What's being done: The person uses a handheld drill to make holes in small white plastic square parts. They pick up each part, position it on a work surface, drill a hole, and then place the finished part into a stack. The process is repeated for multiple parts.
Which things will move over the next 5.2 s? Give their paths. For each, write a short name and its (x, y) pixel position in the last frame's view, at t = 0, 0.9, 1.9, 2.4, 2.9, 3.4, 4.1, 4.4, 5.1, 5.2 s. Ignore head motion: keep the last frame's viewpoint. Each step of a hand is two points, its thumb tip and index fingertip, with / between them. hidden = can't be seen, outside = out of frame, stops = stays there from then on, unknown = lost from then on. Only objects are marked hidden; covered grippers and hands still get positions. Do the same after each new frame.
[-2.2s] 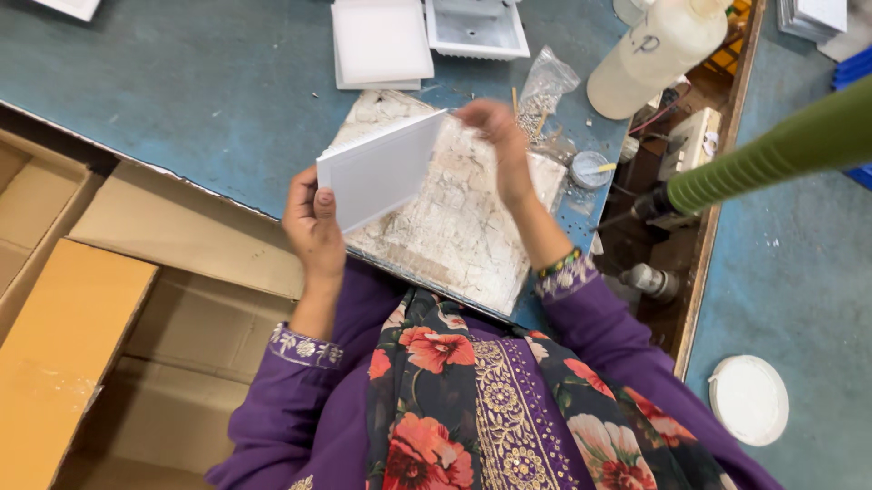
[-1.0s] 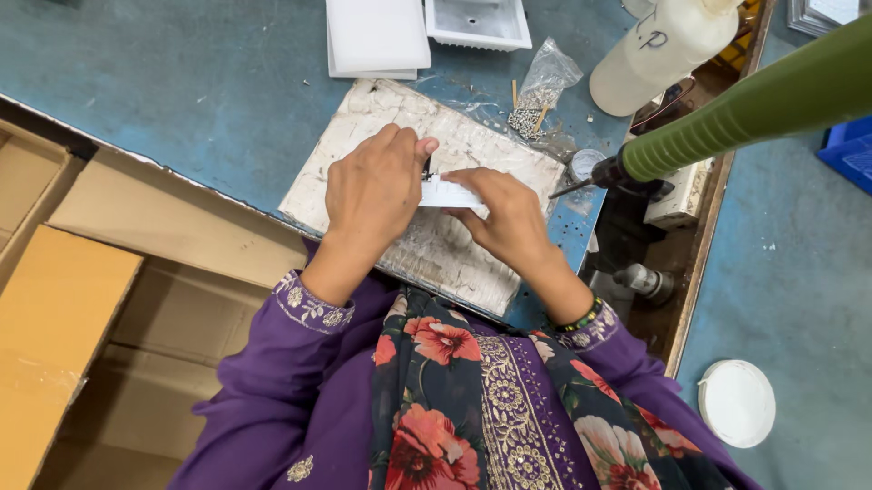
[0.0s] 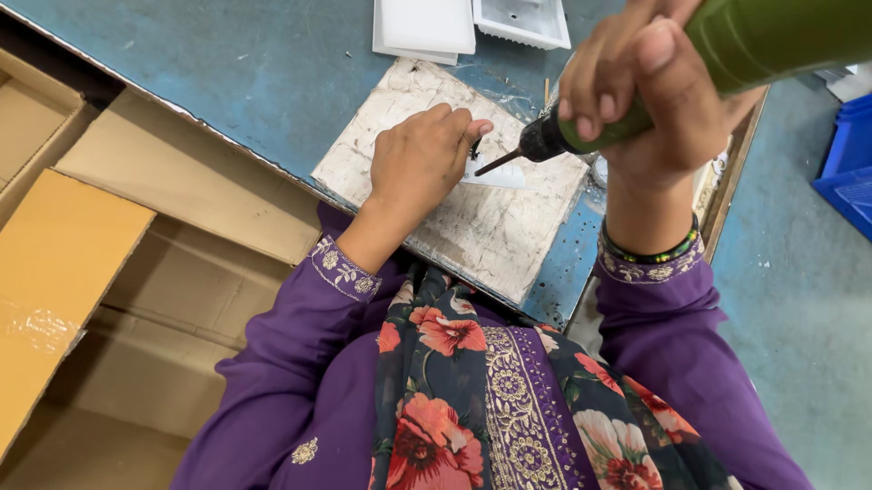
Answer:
green electric drill: (695, 68) (669, 67) (672, 81) (718, 65) (736, 114) (790, 171) (832, 178) stops
white square plastic housing: (474, 171) (470, 173) (480, 171) (490, 164) (517, 149) (527, 145) (506, 135) stops
left hand: (487, 124)/(460, 136) (490, 126)/(462, 136) (491, 124)/(462, 136) (490, 125)/(462, 138) (489, 129)/(461, 133) (488, 122)/(459, 128) (490, 139)/(477, 114) stops
right hand: (678, 36)/(661, 39) (639, 33)/(635, 49) (611, 41)/(637, 43) (706, 14)/(709, 26) (635, 122)/(647, 103) (579, 165)/(573, 188) (514, 184)/(524, 153) (499, 182)/(529, 151) (512, 159)/(529, 139) (513, 155)/(529, 138)

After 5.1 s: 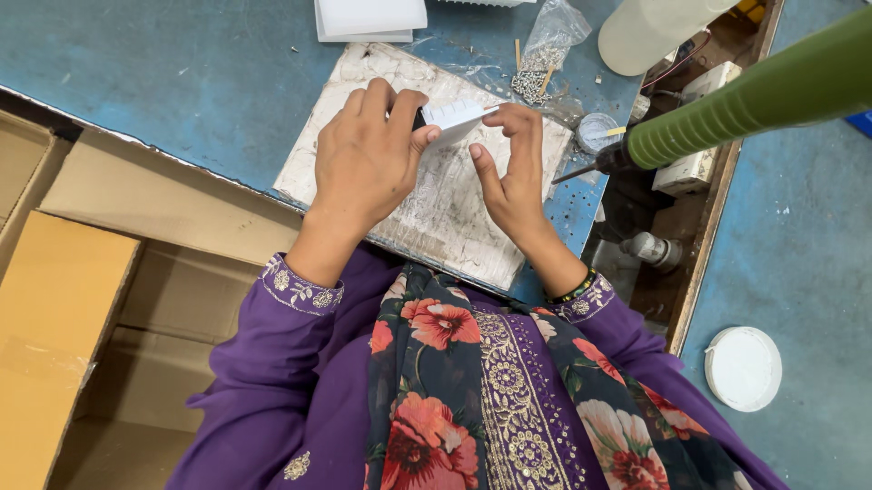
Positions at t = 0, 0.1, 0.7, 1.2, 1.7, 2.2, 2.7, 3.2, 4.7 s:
white square plastic housing: (436, 120) (436, 119) (434, 116) (418, 113) outside outside outside stops
translucent white square sheet: (447, 137) (446, 137) (445, 146) (434, 180) (410, 199) (416, 205) (411, 203) (426, 192) outside
left hand: (440, 130)/(422, 101) (439, 128)/(421, 102) (435, 124)/(417, 99) (409, 98)/(392, 79) outside outside outside (385, 202)/(398, 171) (282, 21)/(290, 17)
right hand: (474, 145)/(489, 120) (474, 140)/(490, 119) (462, 158)/(480, 148) (476, 182)/(494, 166) (463, 225)/(471, 208) (468, 224)/(475, 206) (471, 226)/(469, 208) (476, 230)/(476, 224) (469, 216)/(470, 209)

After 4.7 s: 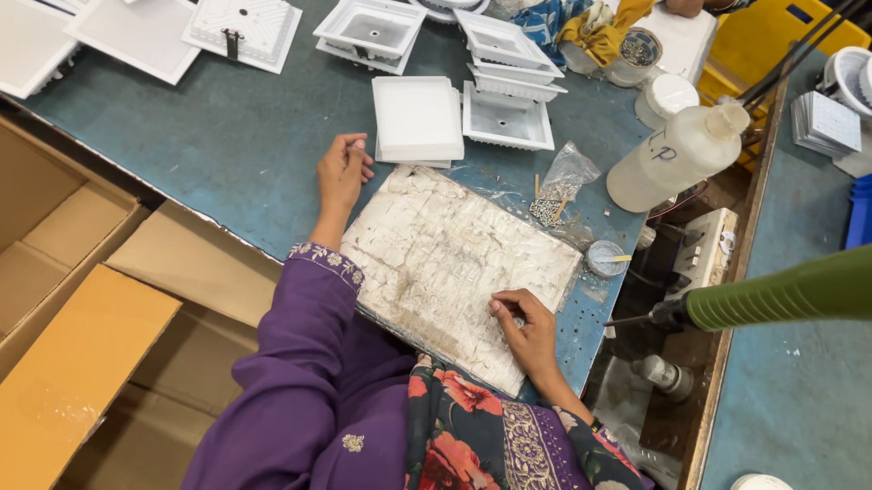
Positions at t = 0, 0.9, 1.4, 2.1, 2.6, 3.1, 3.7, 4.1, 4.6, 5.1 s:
green electric drill: (777, 295) (777, 295) (777, 295) (777, 295) (777, 295) (777, 295) (777, 295) (777, 295) (777, 295) (818, 248)
white square plastic housing: (243, 26) (243, 26) (243, 26) (270, 47) (402, 264) (429, 298) (504, 308) (507, 303) (495, 297) (501, 290)
left hand: (361, 139)/(367, 136) (253, 59)/(255, 67) unknown
right hand: (495, 304)/(496, 298) (510, 312)/(515, 309) (514, 307)/(520, 305) (504, 305)/(508, 304) (499, 317)/(523, 255) (448, 337)/(460, 295) (502, 317)/(510, 289) (503, 317)/(508, 290) (557, 340)/(573, 309) outside

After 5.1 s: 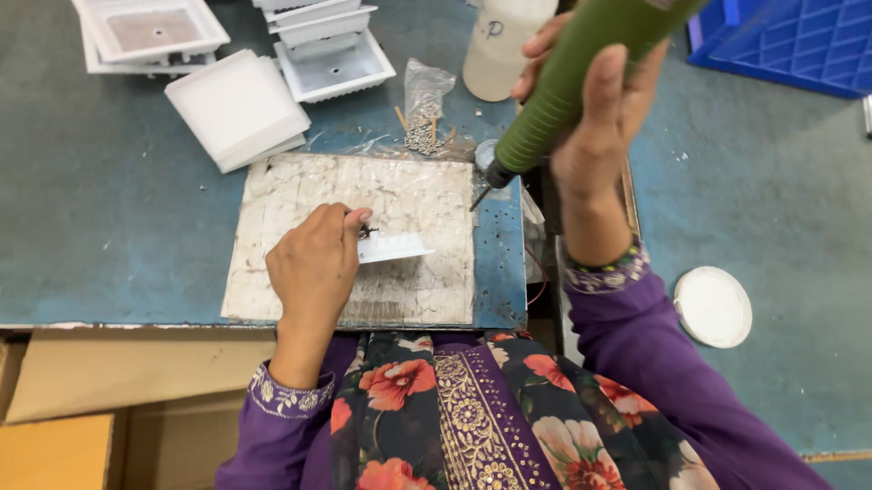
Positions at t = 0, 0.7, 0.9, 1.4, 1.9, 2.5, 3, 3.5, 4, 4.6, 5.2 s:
green electric drill: (572, 75) (546, 85) (514, 94) (428, 109) (390, 139) (430, 85) (498, 87) (559, 91) (556, 75) (647, 73) (647, 73)
white square plastic housing: (377, 249) (366, 254) (355, 257) (358, 258) (361, 257) (356, 258) (372, 244) (384, 243) (370, 248) (391, 227) (412, 196)
left hand: (364, 210)/(347, 231) (356, 213)/(347, 230) (350, 211)/(336, 232) (354, 207)/(335, 228) (356, 204)/(338, 224) (353, 209)/(336, 229) (359, 212)/(348, 229) (369, 210)/(356, 226) (359, 212)/(347, 224) (360, 235)/(359, 218) (367, 230)/(337, 197)
right hand: (631, 58)/(605, 1) (652, 72)/(536, 49) (677, 49)/(518, 50) (610, 69)/(428, 108) (573, 118)/(379, 110) (575, 18)/(438, 52) (457, 142)/(455, 90) (439, 177)/(441, 191) (432, 183)/(435, 204) (403, 190)/(390, 197) (404, 198)/(370, 210)

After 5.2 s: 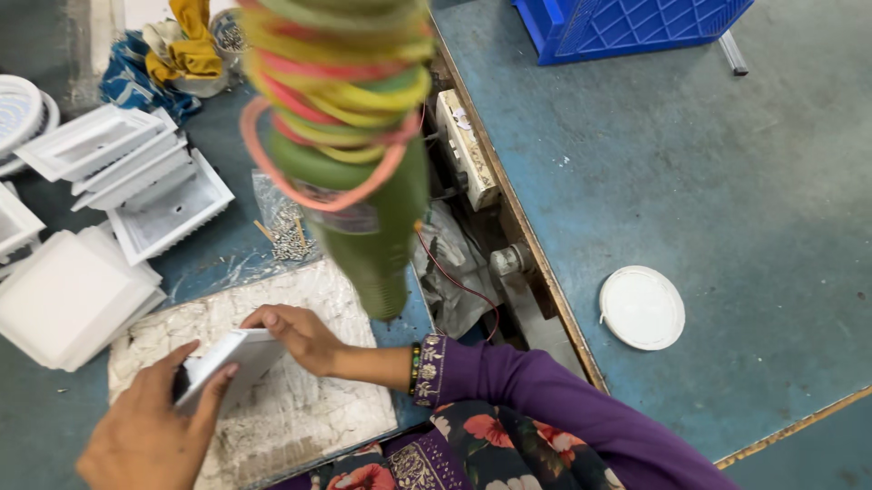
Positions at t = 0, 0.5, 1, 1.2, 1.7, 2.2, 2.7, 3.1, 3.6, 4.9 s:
green electric drill: (357, 204) (357, 204) (357, 204) (357, 204) (357, 204) (357, 204) (357, 204) (357, 204) (274, 260) outside
white square plastic housing: (218, 363) (223, 372) (219, 398) (208, 403) (131, 450) (224, 414) (207, 422) (194, 427) (203, 408) (208, 426)
translucent white square sheet: (245, 374) (236, 378) (196, 407) (180, 419) (137, 451) hidden hidden hidden hidden hidden
left hand: (232, 370)/(187, 347) (236, 383)/(193, 360) (230, 423)/(184, 406) (215, 435)/(167, 421) outside/(101, 468) (213, 444)/(183, 407) (163, 413)/(175, 415) (142, 414)/(168, 422) (150, 403)/(169, 401) (178, 397)/(178, 423)
right hand: (268, 316)/(246, 333) (273, 331)/(238, 336) (264, 361)/(237, 363) (245, 365)/(226, 343) (217, 414)/(211, 382) (249, 411)/(212, 395) (232, 424)/(204, 399) (250, 449)/(227, 419) (398, 217)/(265, 203) (159, 359)/(82, 372)

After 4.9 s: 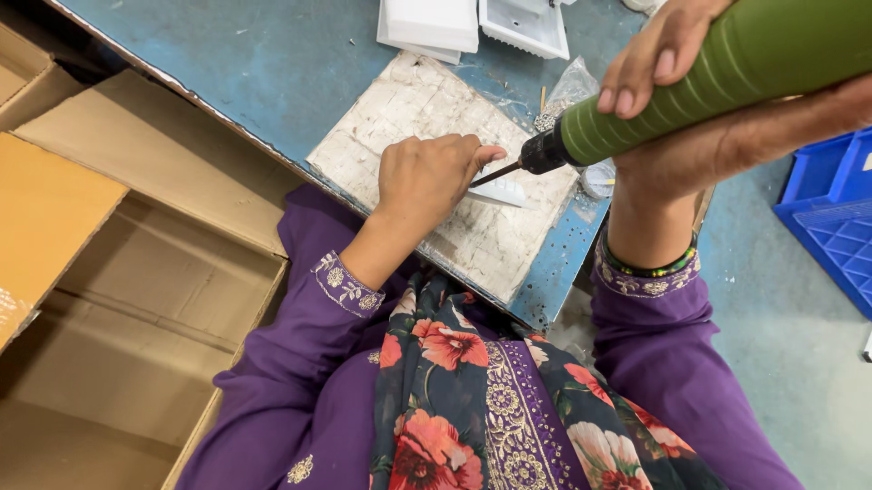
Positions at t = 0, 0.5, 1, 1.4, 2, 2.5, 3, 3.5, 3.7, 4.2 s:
green electric drill: (715, 71) (720, 82) (753, 88) (775, 82) (838, 153) outside stops
white square plastic housing: (481, 189) (484, 186) (486, 187) (490, 181) (490, 179) (492, 184) (484, 180) (312, 68) (329, 100) (337, 108)
translucent white square sheet: hidden hidden hidden (462, 230) (462, 230) (462, 230) (462, 230) (499, 179) (511, 68) outside
left hand: (500, 151)/(460, 166) (501, 150)/(464, 164) (502, 150)/(462, 166) (503, 145)/(465, 161) (499, 131)/(462, 151) (500, 133)/(465, 152) (501, 129)/(466, 149) (236, 62)/(265, 58) (256, 97)/(272, 96) (286, 109)/(276, 99)
right hand: outside/(677, 82) outside/(672, 89) outside/(740, 79) outside/(743, 86) (624, 178)/(631, 161) (554, 179)/(537, 186) (473, 270)/(497, 234) (524, 207)/(532, 193) (535, 85)/(538, 64) outside

